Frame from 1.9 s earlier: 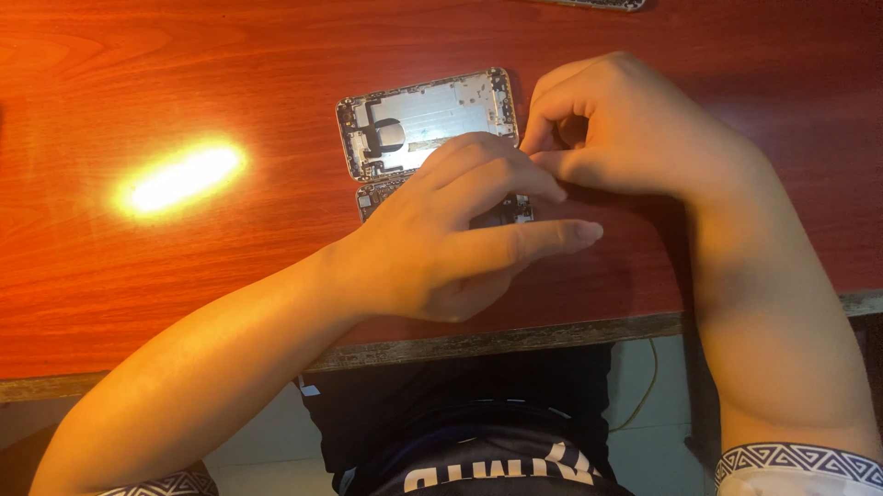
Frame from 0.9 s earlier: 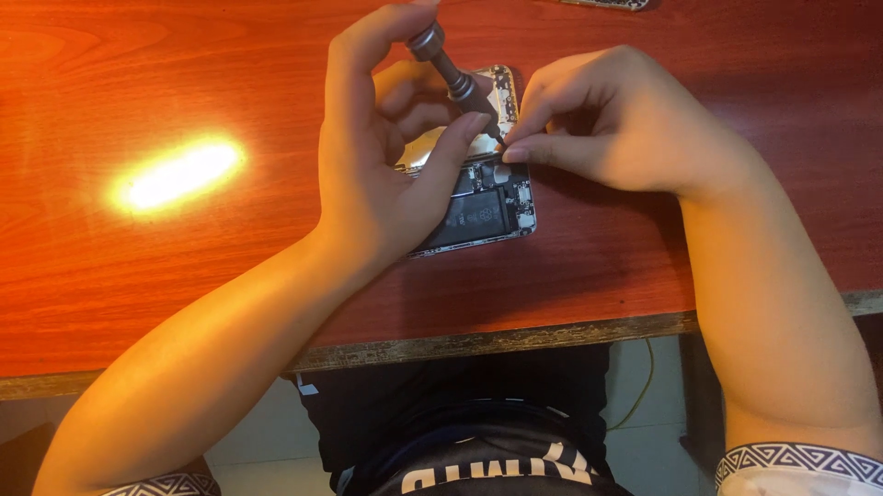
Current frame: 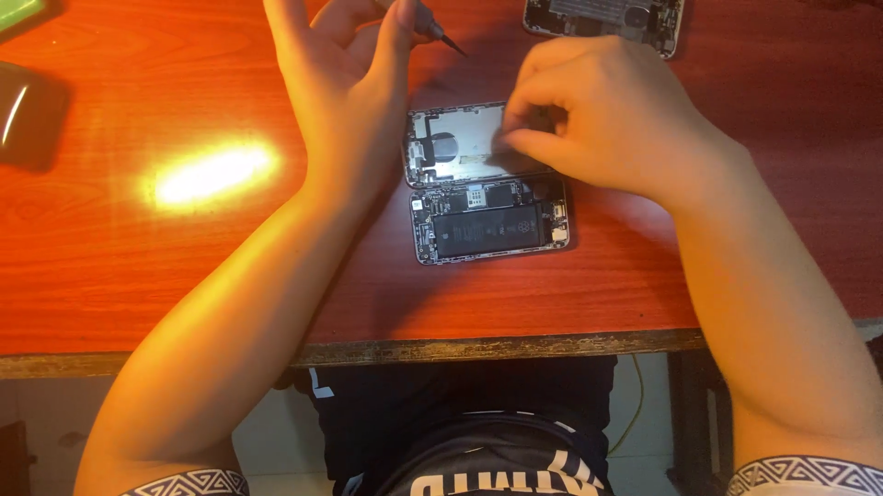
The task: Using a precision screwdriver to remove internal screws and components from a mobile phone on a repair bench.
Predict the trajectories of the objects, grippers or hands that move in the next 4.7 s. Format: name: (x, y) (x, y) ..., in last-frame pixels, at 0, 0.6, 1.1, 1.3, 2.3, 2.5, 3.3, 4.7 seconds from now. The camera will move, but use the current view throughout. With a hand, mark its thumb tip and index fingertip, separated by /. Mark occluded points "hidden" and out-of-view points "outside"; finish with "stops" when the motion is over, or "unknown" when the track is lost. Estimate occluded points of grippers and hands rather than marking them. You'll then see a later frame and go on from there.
grey metal precision screwdriver: (425, 23) (439, 26) (450, 41) (466, 53) (498, 68) (499, 70) (510, 83) (523, 97)
left hand: (407, 3)/outside (427, 16)/outside (450, 35)/(413, 18) (474, 65)/(443, 34) (506, 97)/(477, 25) (505, 96)/(485, 25) (508, 108)/(519, 27) (511, 122)/(539, 44)
right hand: (513, 137)/(514, 136) (483, 157)/(496, 140) (524, 80)/(536, 85) (531, 73)/(554, 83) (513, 141)/(543, 142) (515, 138)/(540, 139) (510, 138)/(540, 140) (517, 147)/(550, 153)

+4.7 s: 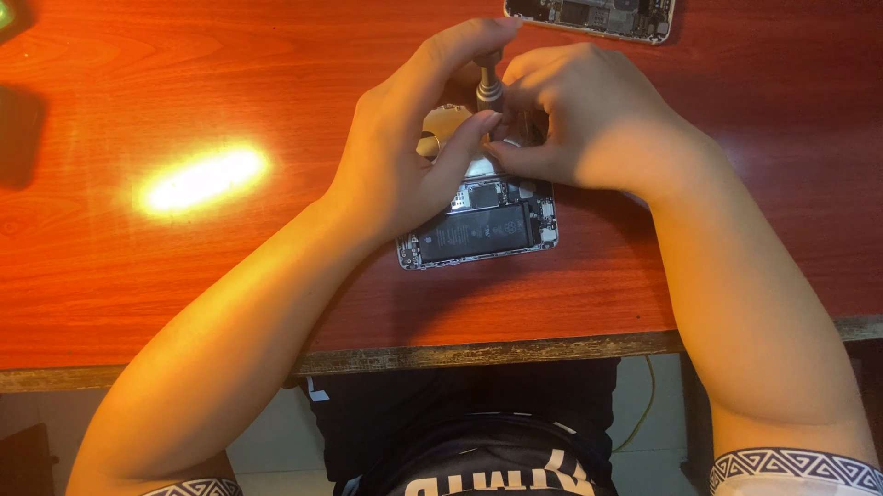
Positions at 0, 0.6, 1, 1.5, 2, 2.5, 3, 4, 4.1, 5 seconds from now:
grey metal precision screwdriver: (490, 91) (485, 99) (514, 134) (525, 143) (553, 152) (558, 155) (580, 188) (575, 188) (578, 191) (582, 191)
left hand: (481, 117)/(500, 34) (491, 124)/(482, 36) (520, 166)/(525, 76) (534, 170)/(541, 88) (553, 178)/(574, 99) (557, 179)/(582, 106) (624, 190)/(625, 183) (609, 189)/(604, 190) (582, 181)/(603, 190) (579, 184)/(619, 190)
right hand: (494, 142)/(530, 147) (537, 165)/(581, 160) (536, 182)/(586, 174) (538, 179)/(586, 175) (574, 169)/(588, 168) (582, 166)/(605, 166) (599, 160)/(610, 160) (582, 179)/(608, 162) (595, 173)/(610, 163) (601, 171)/(618, 154)

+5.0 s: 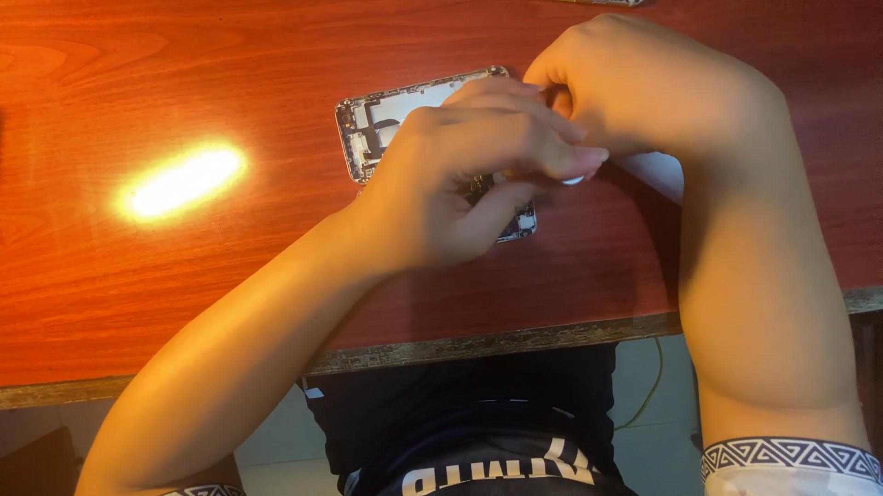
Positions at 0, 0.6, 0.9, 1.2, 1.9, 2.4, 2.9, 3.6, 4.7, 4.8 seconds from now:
grey metal precision screwdriver: (544, 175) (540, 176) (544, 178) (542, 178) (540, 173) (543, 209) (545, 188) (551, 190) (494, 91) (488, 81)
left hand: (543, 167)/(580, 172) (582, 170)/(565, 181) (566, 165)/(566, 183) (589, 173)/(567, 185) (533, 179)/(588, 143) (589, 192)/(579, 207) (587, 182)/(576, 189) (535, 177)/(584, 191) (513, 162)/(577, 110) (481, 127)/(500, 42)
right hand: (577, 149)/(592, 131) (579, 149)/(587, 135) (577, 151)/(591, 131) (583, 152)/(592, 136) (581, 131)/(559, 156) (584, 143)/(584, 142) (584, 157)/(590, 137) (592, 160)/(583, 151) (567, 145)/(557, 152) (513, 168)/(548, 149)

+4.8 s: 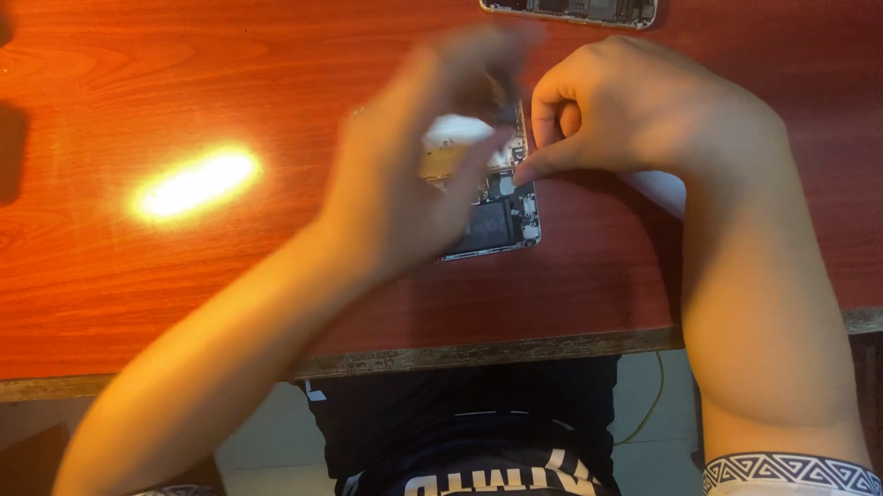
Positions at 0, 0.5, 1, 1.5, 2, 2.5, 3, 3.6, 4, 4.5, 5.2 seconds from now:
grey metal precision screwdriver: (501, 94) (410, 76) (429, 79) (432, 81) (428, 77) (473, 122) (525, 174) (525, 177) (526, 177) (476, 112) (467, 106)
left hand: (492, 138)/(514, 57) (418, 99)/(390, 22) (433, 109)/(420, 20) (442, 104)/(420, 20) (440, 96)/(411, 13) (487, 149)/(455, 60) (527, 199)/(534, 131) (525, 202)/(538, 143) (524, 202)/(536, 141) (488, 136)/(455, 46) (484, 135)/(443, 42)
right hand: (521, 178)/(555, 161) (496, 137)/(518, 129) (482, 145)/(486, 144) (455, 147)/(486, 140) (456, 141)/(481, 127) (515, 168)/(559, 157) (548, 162)/(565, 157) (554, 163)/(563, 155) (554, 163)/(565, 156) (512, 188)/(527, 188) (528, 180)/(517, 160)

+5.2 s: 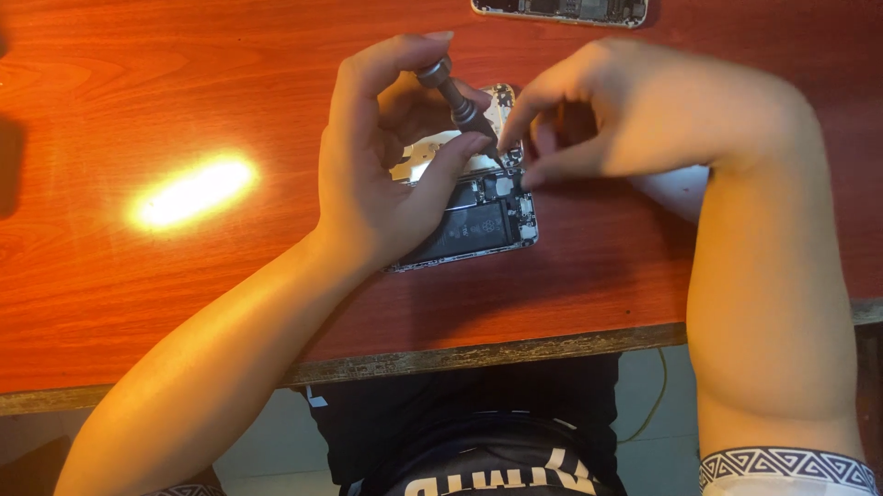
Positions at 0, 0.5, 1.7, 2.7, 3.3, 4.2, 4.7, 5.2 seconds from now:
grey metal precision screwdriver: (465, 112) (526, 184) hidden hidden hidden (385, 41) (416, 73) (427, 68)
left hand: (482, 140)/(440, 50) (528, 211)/(534, 153) (555, 205)/(585, 223) (557, 220)/(576, 230) (589, 207)/(578, 231) (415, 69)/(373, 23) (435, 104)/(404, 39) (454, 97)/(406, 14)
right hand: (526, 183)/(516, 164) (553, 168)/(562, 165) (561, 170)/(580, 163) (569, 158)/(570, 160) (575, 165)/(594, 142) (525, 186)/(568, 166) (488, 146)/(490, 144) (445, 170)/(461, 158)

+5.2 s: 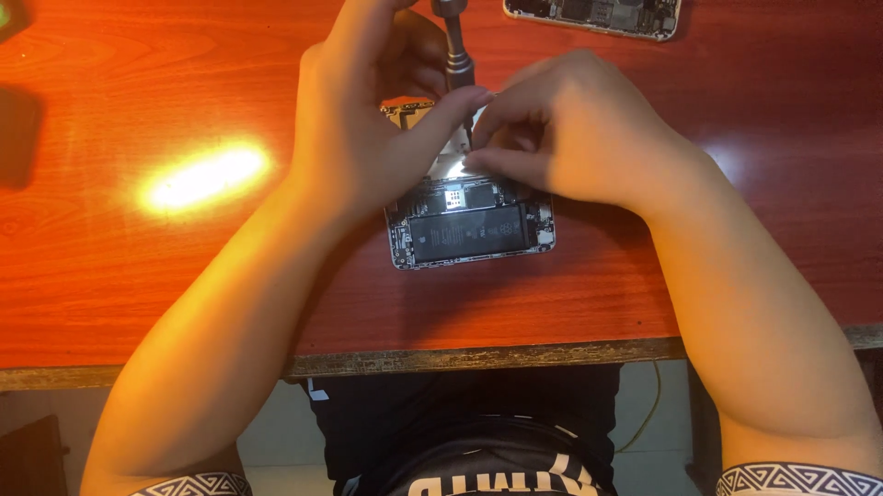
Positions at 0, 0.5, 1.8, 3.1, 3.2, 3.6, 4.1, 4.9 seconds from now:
grey metal precision screwdriver: (459, 66) (454, 56) (473, 73) (530, 198) (532, 199) (532, 192) (544, 202) (501, 108)
left hand: (482, 97)/(445, 11) (476, 80)/outside (492, 105)/(452, 5) (572, 197)/(549, 190) (560, 188)/(549, 196) (560, 183)/(545, 190) (532, 183)/(556, 204) (503, 148)/(516, 65)
right hand: (466, 170)/(483, 158) (473, 139)/(482, 130) (545, 106)/(563, 107) (552, 179)/(575, 174) (556, 176)/(585, 169) (557, 174)/(575, 172) (564, 169)/(604, 158) (542, 188)/(577, 170)

